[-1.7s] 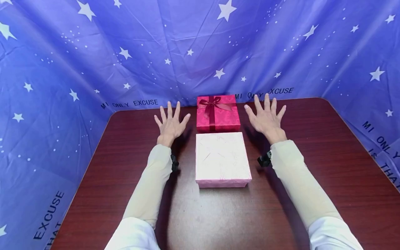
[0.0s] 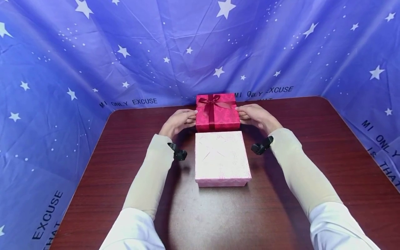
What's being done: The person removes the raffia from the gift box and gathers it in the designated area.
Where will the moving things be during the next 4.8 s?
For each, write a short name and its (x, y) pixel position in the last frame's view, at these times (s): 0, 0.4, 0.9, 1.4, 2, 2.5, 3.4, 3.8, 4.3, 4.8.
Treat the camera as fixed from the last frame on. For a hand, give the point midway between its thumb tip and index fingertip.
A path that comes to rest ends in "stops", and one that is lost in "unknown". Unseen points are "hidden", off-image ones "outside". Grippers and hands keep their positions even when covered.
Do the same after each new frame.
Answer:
red gift box lid with ribbon bow: (217, 110) (217, 109) (217, 105) (216, 97) (214, 90) (215, 90) (214, 97) (213, 97) (210, 98) (203, 100)
left hand: (200, 113) (200, 111) (200, 108) (197, 100) (195, 91) (192, 88) (194, 96) (193, 97) (190, 98) (183, 100)
right hand: (238, 109) (239, 107) (239, 104) (240, 95) (240, 89) (241, 88) (239, 94) (238, 94) (234, 94) (228, 95)

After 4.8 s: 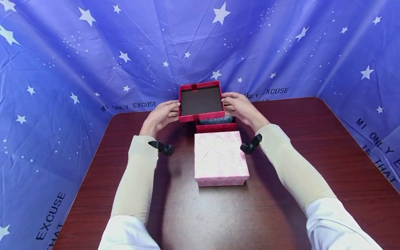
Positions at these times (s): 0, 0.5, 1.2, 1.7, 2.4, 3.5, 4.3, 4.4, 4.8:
red gift box lid with ribbon bow: (201, 101) (193, 104) (181, 108) (170, 110) (160, 117) (157, 126) stops
left hand: (182, 102) (175, 105) (163, 110) (153, 112) (143, 119) (142, 126) (142, 127) (140, 126) (141, 115)
right hand: (225, 97) (217, 99) (203, 102) (191, 107) (179, 114) (178, 124) (175, 122) (176, 118) (174, 106)

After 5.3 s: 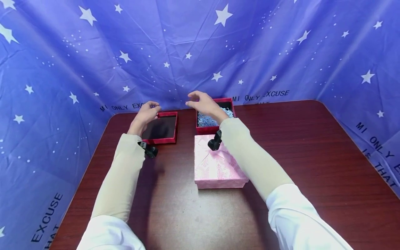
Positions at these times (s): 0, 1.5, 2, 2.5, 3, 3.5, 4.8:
clump of light blue raffia: (209, 119) (211, 117) (209, 118) (210, 118) (212, 116) (213, 114) (228, 98)
left hand: (162, 106) (200, 115) stops
right hand: (189, 99) (212, 113) (213, 117) (211, 116) (213, 111) (213, 108) (234, 85)

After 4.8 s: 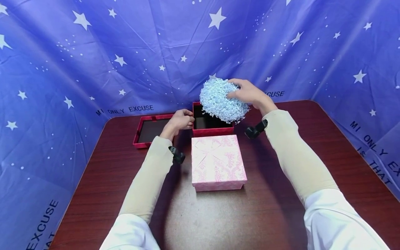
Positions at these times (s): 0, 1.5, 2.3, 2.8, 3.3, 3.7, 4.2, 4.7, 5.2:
clump of light blue raffia: (224, 100) (260, 108) (271, 119) (271, 121) stops
left hand: (196, 117) (196, 117) (196, 117) (196, 117) (196, 118) (194, 119) (193, 128) (195, 141) (197, 147)
right hand: (229, 87) (269, 95) (278, 107) (277, 111) (280, 107) (277, 101) (262, 110) (248, 128) (241, 146)

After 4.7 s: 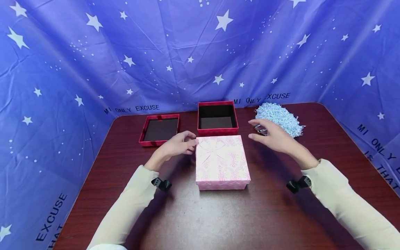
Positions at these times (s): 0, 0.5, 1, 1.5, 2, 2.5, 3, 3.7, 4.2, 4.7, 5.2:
pale pink gift box lid: (221, 160) (222, 160) (221, 160) (222, 159) (222, 159) (222, 158) (222, 156) (222, 143) (220, 134) (218, 118) (213, 114)
left hand: (200, 140) (202, 146) (202, 147) (202, 147) (203, 147) (203, 146) (203, 144) (200, 131) (197, 124) (194, 114) (189, 110)
right hand: (253, 129) (245, 146) (243, 150) (243, 149) (243, 149) (244, 148) (244, 145) (248, 130) (248, 124) (248, 115) (245, 113)

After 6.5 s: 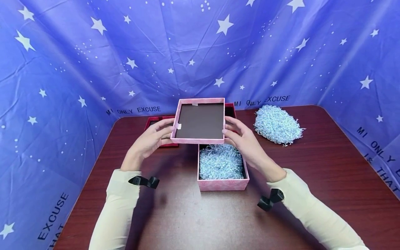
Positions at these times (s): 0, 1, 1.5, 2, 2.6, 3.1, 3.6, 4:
pale pink gift box lid: (199, 121) (175, 131) (162, 139) (154, 146) (151, 157) (150, 163) (151, 166) (150, 168)
left hand: (178, 124) (152, 135) (140, 144) (132, 151) (132, 162) (130, 168) (132, 171) (132, 172)
right hand: (227, 124) (199, 135) (184, 144) (174, 152) (171, 163) (170, 170) stops

